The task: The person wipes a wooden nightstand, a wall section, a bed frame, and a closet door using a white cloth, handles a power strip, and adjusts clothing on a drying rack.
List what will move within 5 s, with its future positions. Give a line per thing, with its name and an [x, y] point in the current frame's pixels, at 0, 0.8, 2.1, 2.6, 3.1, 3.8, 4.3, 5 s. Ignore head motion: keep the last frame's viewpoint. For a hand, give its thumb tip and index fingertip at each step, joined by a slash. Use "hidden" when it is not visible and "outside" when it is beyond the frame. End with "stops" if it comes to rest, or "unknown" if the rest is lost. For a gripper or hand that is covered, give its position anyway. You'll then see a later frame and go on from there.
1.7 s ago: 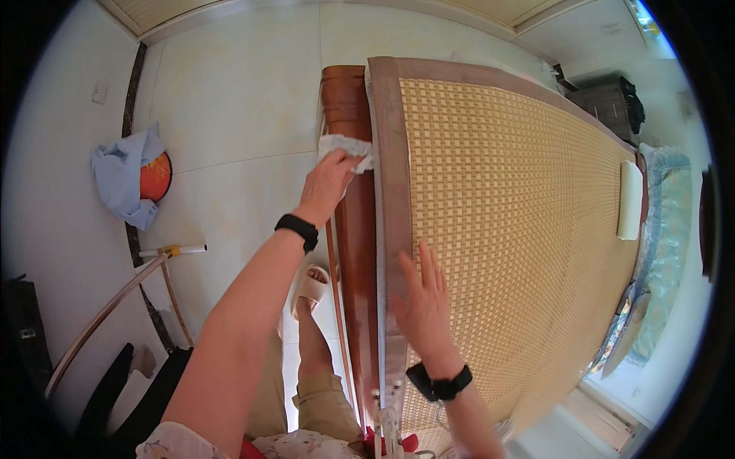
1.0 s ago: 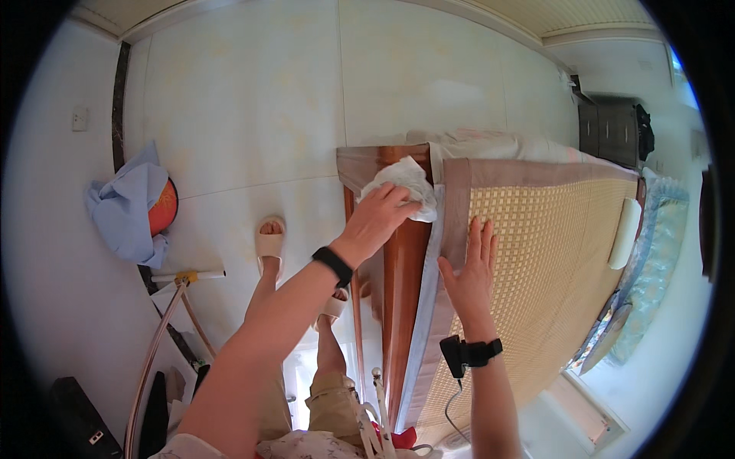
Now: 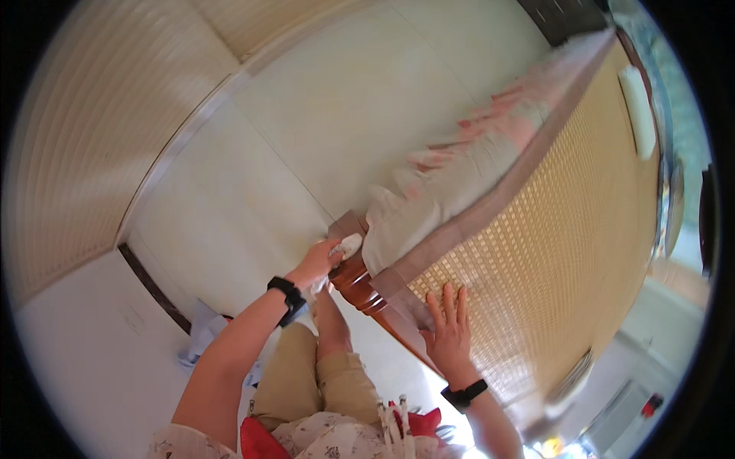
white cloth: [347, 247] [301, 263] [344, 235] [374, 254] [396, 274] [434, 326] [440, 332] [320, 229]
left hand: [333, 258]/[332, 248] [291, 265]/[297, 254] [384, 207]/[439, 241] [363, 229]/[406, 255] [389, 263]/[419, 279] [434, 317]/[448, 332] [434, 325]/[445, 340] [317, 222]/[316, 217]
right hand: [415, 338]/[421, 301] [268, 290]/[304, 262] [334, 229]/[353, 224] [363, 258]/[377, 256] [333, 277]/[350, 273] [382, 323]/[385, 318] [382, 336]/[383, 331] [344, 350]/[348, 343]

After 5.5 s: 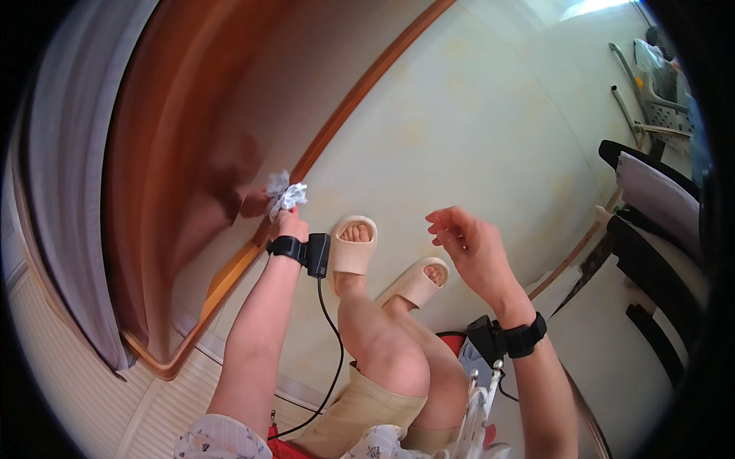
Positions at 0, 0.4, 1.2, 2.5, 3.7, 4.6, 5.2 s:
white cloth: [288, 199] [430, 151] hidden hidden hidden hidden hidden
light blue striped shirt: [477, 367] [477, 367] [477, 367] [477, 367] [420, 444] [433, 366] [412, 434]
red bucket: [452, 345] [452, 345] [452, 345] [452, 345] [452, 345] [462, 390] [427, 433]
left hand: [282, 216]/[283, 216] [395, 145]/[388, 144] unknown
right hand: [432, 238]/[423, 225] [463, 203]/[455, 184] unknown

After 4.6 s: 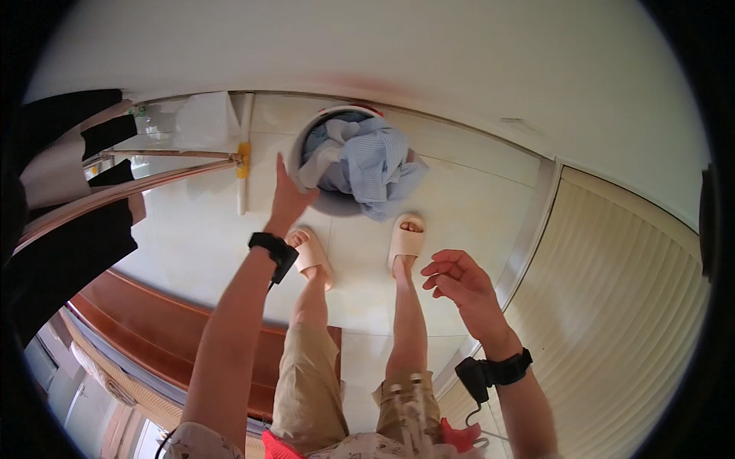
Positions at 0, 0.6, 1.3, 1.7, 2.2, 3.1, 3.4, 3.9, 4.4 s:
light blue striped shirt: [367, 163] [458, 184] [549, 457] stops
red bucket: [342, 161] [446, 168] outside stops
clothes rack with cream top bar: [92, 189] [92, 189] [92, 189] [92, 189] [92, 189] [266, 224] [260, 240] [291, 357] [212, 160]
left hand: [309, 196]/[281, 157] [381, 192]/[373, 163] [358, 329]/[361, 311] [276, 367]/[279, 350] [236, 357]/[239, 338] [94, 213]/[83, 150] [102, 251]/[90, 230] [183, 353]/[167, 345] [46, 221]/[31, 180]
right hand: [431, 285]/[425, 263] [467, 277]/[461, 269] [477, 368]/[472, 361] [445, 327]/[439, 318] [437, 258]/[430, 241] [414, 257]/[418, 243] [422, 271]/[421, 257] [419, 359]/[420, 346] [388, 198]/[390, 161]

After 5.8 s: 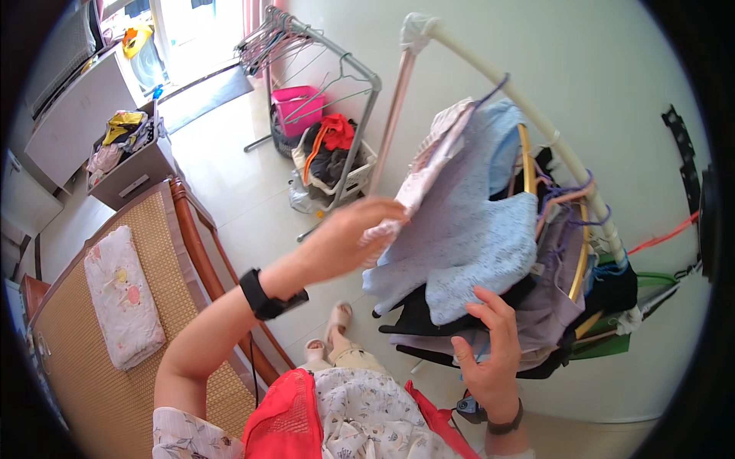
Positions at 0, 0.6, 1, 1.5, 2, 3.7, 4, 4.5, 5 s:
clothes rack with cream top bar: [494, 207] [504, 194] [504, 183] [500, 178] [499, 177] [598, 332] stops
grey metal rack: [327, 98] [327, 98] [327, 98] [327, 98] [327, 98] [389, 146] [315, 175] [283, 188] [379, 178]
bunch of plastic hangers: [266, 44] [266, 44] [266, 44] [266, 44] [266, 44] [266, 44] [193, 204] [157, 228] [259, 183]
thin wire hanger: hidden hidden hidden hidden hidden [377, 201] [310, 218] [257, 208] [373, 212]
green hanger: [325, 94] [325, 94] [325, 94] [325, 94] [325, 94] [325, 94] [424, 223] [392, 201] [482, 241]
pink and white striped top: [425, 166] [452, 223] [475, 206] [477, 206] [471, 212] [575, 341] stops
left hand: [383, 251]/[400, 225] [417, 134]/[403, 87] [431, 130]/[416, 121] [426, 126]/[418, 94] [441, 130]/[428, 92] [196, 119]/[190, 105] [100, 170]/[94, 151] [78, 236]/[70, 212] [172, 128]/[180, 136]
right hand: [445, 346]/[459, 314] [465, 367]/[512, 313] [459, 334]/[489, 279] [396, 184]/[408, 154] [404, 178]/[411, 170] [537, 244]/[538, 222] [496, 218]/[491, 201] [482, 180]/[474, 174] [551, 244]/[551, 236]

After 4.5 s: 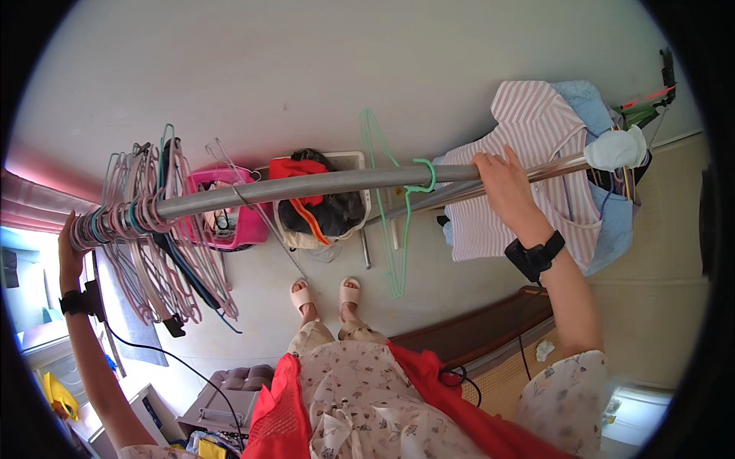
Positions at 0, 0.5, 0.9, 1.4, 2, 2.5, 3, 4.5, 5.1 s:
grey metal rack: [281, 188] [378, 178] [470, 167] [494, 179] [493, 169] [509, 200] [473, 167] [343, 172] [343, 172]
bunch of plastic hangers: [155, 229] [257, 184] [383, 160] [426, 195] [436, 201] [452, 217] [428, 212] [308, 218] [229, 217]
thin wire hanger: [255, 209] [372, 212] hidden hidden hidden hidden hidden [331, 190] [331, 190]
green hanger: [390, 201] [481, 240] [516, 309] [519, 321] stops
left hand: [76, 238]/[68, 214] [170, 129]/[178, 136] [317, 121]/[311, 121] [400, 142]/[390, 102] [402, 134]/[406, 119] [419, 152]/[420, 144] [363, 144]/[363, 137] [258, 247]/[249, 209] [319, 292]/[329, 263]
right hand: [481, 180]/[472, 174] [550, 243]/[550, 236] [574, 317]/[579, 305] [538, 251]/[544, 223] [540, 237]/[542, 214] [544, 258]/[546, 234] [536, 225]/[530, 200] [325, 273]/[327, 237] [421, 260]/[439, 238]

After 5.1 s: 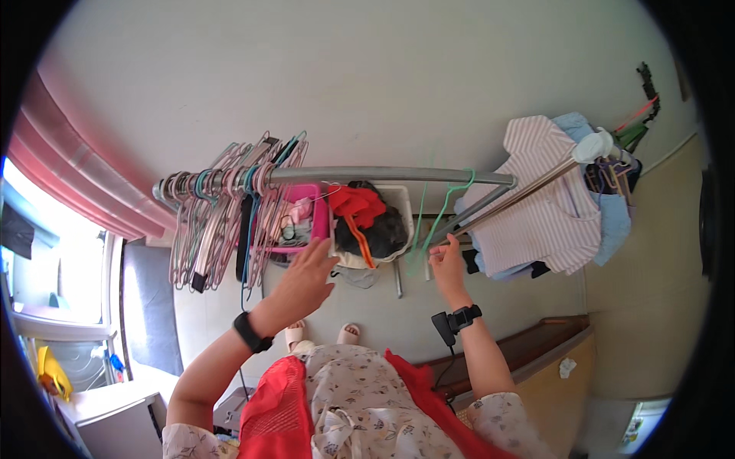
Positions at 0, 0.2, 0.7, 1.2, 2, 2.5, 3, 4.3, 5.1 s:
thin wire hanger: [327, 192] [327, 192] [327, 192] [290, 185] [302, 313] [351, 270] [479, 301] hidden hidden
green hanger: [434, 212] [446, 207] [454, 255] [463, 272] [463, 272] [463, 272] [484, 284] hidden hidden
left hand: [320, 291]/[331, 262] [352, 283]/[353, 245] [380, 263]/[388, 242] [316, 196]/[302, 199] [263, 331]/[273, 333] [296, 329]/[307, 320] [390, 305]/[401, 284] [270, 371]/[267, 354] [336, 341]/[340, 328]
right hand: [422, 260]/[441, 239] [415, 245]/[429, 231] [436, 276]/[433, 274] [445, 353]/[450, 340] [375, 338]/[377, 319] [330, 317]/[331, 300] [454, 318]/[465, 302] [306, 335]/[302, 324] [357, 346]/[356, 336]

